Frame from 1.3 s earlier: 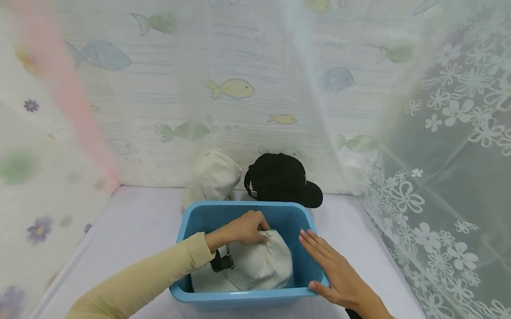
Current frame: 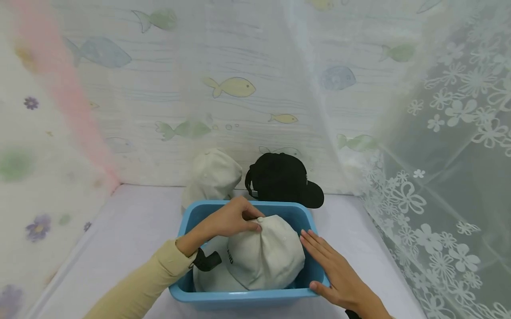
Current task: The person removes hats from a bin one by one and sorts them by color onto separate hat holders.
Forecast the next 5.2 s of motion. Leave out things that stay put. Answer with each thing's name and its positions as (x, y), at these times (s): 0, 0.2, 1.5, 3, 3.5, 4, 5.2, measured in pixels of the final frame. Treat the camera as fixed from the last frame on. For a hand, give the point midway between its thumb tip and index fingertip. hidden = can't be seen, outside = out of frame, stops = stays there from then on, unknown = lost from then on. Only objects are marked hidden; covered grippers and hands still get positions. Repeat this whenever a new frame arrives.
white baseball cap: (259, 254) (258, 253) (259, 210) (218, 173) (217, 175) stops
left hand: (263, 226) (262, 223) (250, 168) (214, 146) (214, 151) (207, 146) (159, 191)
right hand: (302, 257) (303, 257) (302, 256) (303, 257) (304, 258) (302, 256) (245, 163)

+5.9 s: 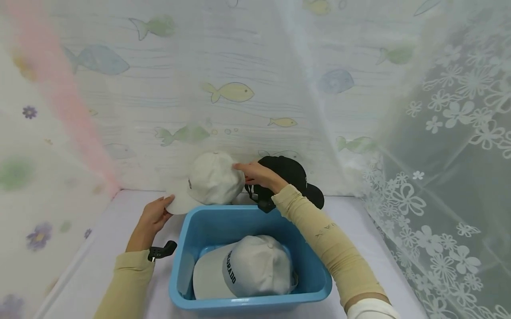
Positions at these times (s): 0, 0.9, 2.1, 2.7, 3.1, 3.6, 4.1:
left hand: (171, 195) (170, 191) (175, 201) (180, 207) (164, 206) (168, 181) (190, 167)
right hand: (237, 166) (230, 168) (231, 176) (236, 176) (244, 169) (272, 165) (286, 219)

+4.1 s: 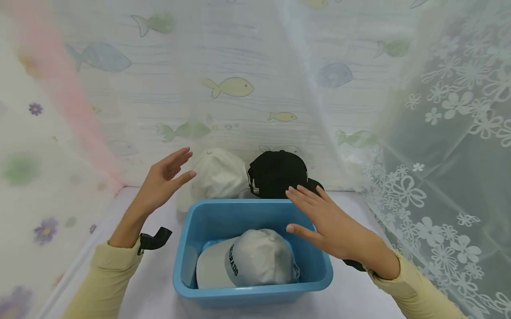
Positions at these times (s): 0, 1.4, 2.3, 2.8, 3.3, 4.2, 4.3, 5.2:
left hand: (191, 160) (269, 211) (273, 246) (273, 246) (272, 244) (266, 242) (267, 241) (267, 229)
right hand: (284, 209) (303, 251) stops

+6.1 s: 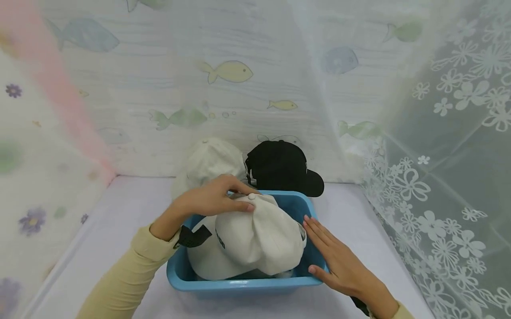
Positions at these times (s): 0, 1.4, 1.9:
white baseball cap: (252, 237) (224, 155) (215, 160)
left hand: (257, 203) (217, 122) (212, 128)

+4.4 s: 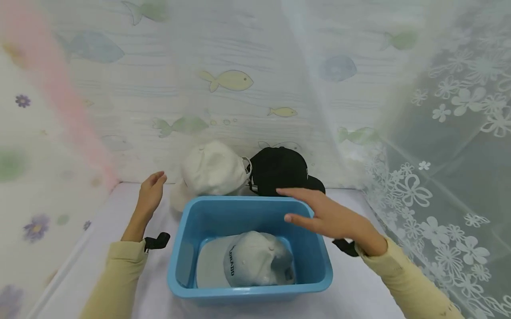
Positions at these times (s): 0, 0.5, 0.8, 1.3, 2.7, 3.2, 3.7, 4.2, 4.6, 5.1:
left hand: (161, 172) (166, 196) (170, 200) (171, 193) (175, 188) (176, 190) (177, 195) (177, 198) (174, 202) (164, 192)
right hand: (278, 203) (239, 156) (236, 157) (230, 155) (229, 169) (229, 170) (229, 174) (227, 175) (229, 175) (234, 161)

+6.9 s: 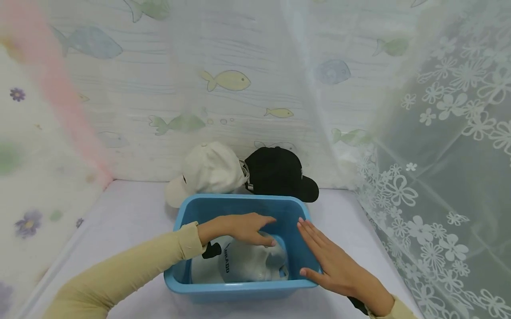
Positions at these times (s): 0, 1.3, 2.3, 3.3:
white baseball cap: (244, 261) (248, 264) (254, 244) (250, 224)
left hand: (274, 232) (261, 251) (268, 213) (255, 189)

